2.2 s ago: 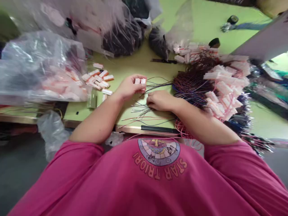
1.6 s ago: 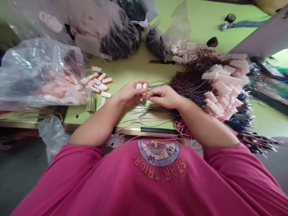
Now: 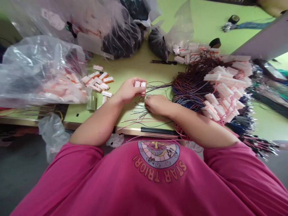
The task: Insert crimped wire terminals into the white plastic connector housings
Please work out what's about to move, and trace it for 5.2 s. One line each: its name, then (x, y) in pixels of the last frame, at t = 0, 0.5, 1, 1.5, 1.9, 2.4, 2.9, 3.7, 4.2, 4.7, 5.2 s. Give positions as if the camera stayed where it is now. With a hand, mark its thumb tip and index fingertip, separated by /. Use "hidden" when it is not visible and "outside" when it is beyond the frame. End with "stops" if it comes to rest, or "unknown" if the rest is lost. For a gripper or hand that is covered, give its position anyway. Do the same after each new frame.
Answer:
right hand: (147, 104)/(147, 107) (148, 106)/(144, 102) (154, 90)/(152, 93) (152, 90)/(151, 96) (152, 90)/(151, 95) (152, 91)/(150, 96) (151, 91)/(149, 95) (149, 106)/(146, 107) (154, 90)/(150, 93) (153, 91)/(150, 95) (153, 92)/(152, 95)

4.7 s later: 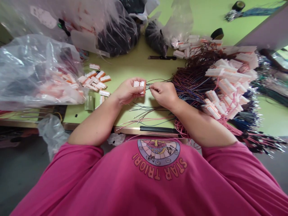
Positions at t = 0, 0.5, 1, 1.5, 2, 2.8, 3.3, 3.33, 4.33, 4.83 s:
white and orange connector housing: (143, 86) (142, 86) (144, 89) (140, 84) (141, 85) (142, 84) (142, 84) (142, 84) (143, 81) (228, 83)
white and orange connector housing: (136, 84) (136, 84) (138, 87) (134, 82) (135, 83) (136, 83) (136, 83) (136, 83) (136, 80) (128, 77)
left hand: (146, 91)/(144, 82) (146, 90)/(144, 82) (148, 94)/(145, 86) (142, 88)/(142, 81) (144, 89)/(143, 82) (146, 88)/(145, 80) (146, 89)/(144, 80) (146, 88)/(143, 80) (149, 84)/(145, 79) (219, 70)/(216, 81)
right hand: (151, 89)/(149, 93) (151, 89)/(151, 93) (147, 92)/(147, 94) (148, 116)/(150, 117) (150, 123)/(143, 123) (151, 92)/(150, 94) (151, 92)/(152, 95) (151, 92)/(153, 95) (152, 90)/(152, 92) (156, 104)/(153, 104)

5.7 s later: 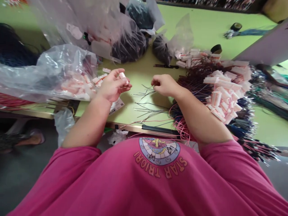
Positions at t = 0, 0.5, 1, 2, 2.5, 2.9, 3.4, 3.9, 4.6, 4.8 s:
white and orange connector housing: (122, 76) (147, 85) (146, 88) (148, 91) (148, 92) (149, 93) (140, 82) (139, 81) (144, 85) (145, 86)
bunch of thin dark wires: (148, 92) (153, 89) (152, 89) (153, 91) (152, 88) (153, 89) (149, 80) (148, 82) (151, 84) (150, 84)
left hand: (128, 80)/(124, 72) (149, 88)/(149, 80) (149, 90)/(147, 82) (152, 90)/(150, 87) (154, 91)/(151, 89) (154, 92)/(152, 90) (143, 82)/(142, 79) (142, 83)/(141, 78) (147, 87)/(145, 81) (148, 87)/(146, 82)
right hand: (155, 88)/(150, 86) (153, 89)/(154, 90) (155, 86)/(154, 90) (155, 89)/(155, 91) (152, 89)/(151, 91) (152, 90)/(152, 93) (154, 85)/(152, 87) (155, 91)/(152, 91) (147, 95)/(143, 96) (148, 89)/(146, 88)

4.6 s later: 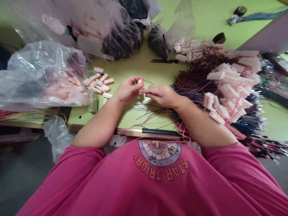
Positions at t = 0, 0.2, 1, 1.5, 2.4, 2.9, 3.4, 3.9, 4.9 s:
white and orange connector housing: (141, 85) (142, 85) (143, 88) (144, 88) (146, 88) (135, 78) (136, 80) (137, 80) (137, 82)
left hand: (145, 86)/(142, 80) (146, 87)/(143, 81) (149, 89)/(145, 83) (148, 92)/(146, 84) (149, 90)/(147, 83) (137, 80)/(136, 75) (139, 82)/(138, 77) (139, 83)/(139, 78) (141, 85)/(139, 79)
right hand: (146, 96)/(141, 97) (146, 90)/(144, 88) (150, 86)/(148, 89) (150, 87)/(150, 90) (150, 86)/(149, 90) (162, 106)/(159, 108) (159, 111)/(157, 113) (156, 110)/(154, 112) (152, 110)/(150, 112)

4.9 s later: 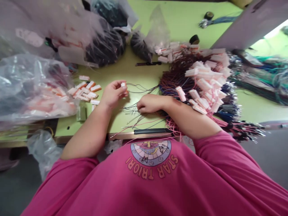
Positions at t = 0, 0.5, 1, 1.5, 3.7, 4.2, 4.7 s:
white and orange connector housing: (123, 86) (125, 87) (125, 87) (126, 88) (168, 88) (148, 88) (132, 88)
bunch of thin dark wires: (138, 87) (139, 88) (139, 89) (140, 89) (174, 91) (155, 89) (138, 87)
left hand: (128, 88)/(125, 83) (130, 88)/(126, 83) (129, 89)/(127, 84) (129, 90)/(128, 85) (174, 95)/(171, 82) (174, 82)/(179, 74) (137, 91)/(131, 83)
right hand: (141, 110)/(140, 113) (148, 108)/(146, 109) (147, 112)/(144, 114) (140, 114)/(138, 116) (144, 114)/(144, 113) (144, 110)/(139, 111) (140, 92)/(137, 94)

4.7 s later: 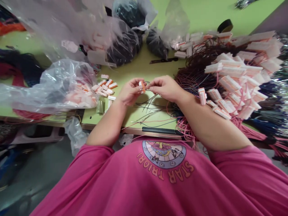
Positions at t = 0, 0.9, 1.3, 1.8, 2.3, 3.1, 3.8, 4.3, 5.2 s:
white and orange connector housing: (142, 86) (142, 89) (145, 92) (142, 90) (142, 90) (145, 92) (141, 88) (140, 88) (142, 90)
bunch of thin dark wires: (148, 85) (149, 87) (150, 89) (147, 88) (148, 89) (150, 90) (152, 90) (152, 90) (149, 89)
left hand: (146, 89)/(142, 81) (147, 93)/(144, 84) (150, 95)/(147, 88) (146, 91)/(144, 85) (146, 94)/(145, 86) (149, 97)/(147, 89) (144, 92)/(143, 84) (144, 91)/(143, 84) (145, 91)/(145, 85)
right hand: (149, 90)/(147, 91) (151, 88)/(150, 91) (149, 91)/(149, 93) (150, 91)/(147, 93) (150, 91)/(150, 94) (150, 91)/(149, 94) (155, 106)/(153, 107) (148, 109)/(148, 111) (151, 92)/(150, 96)

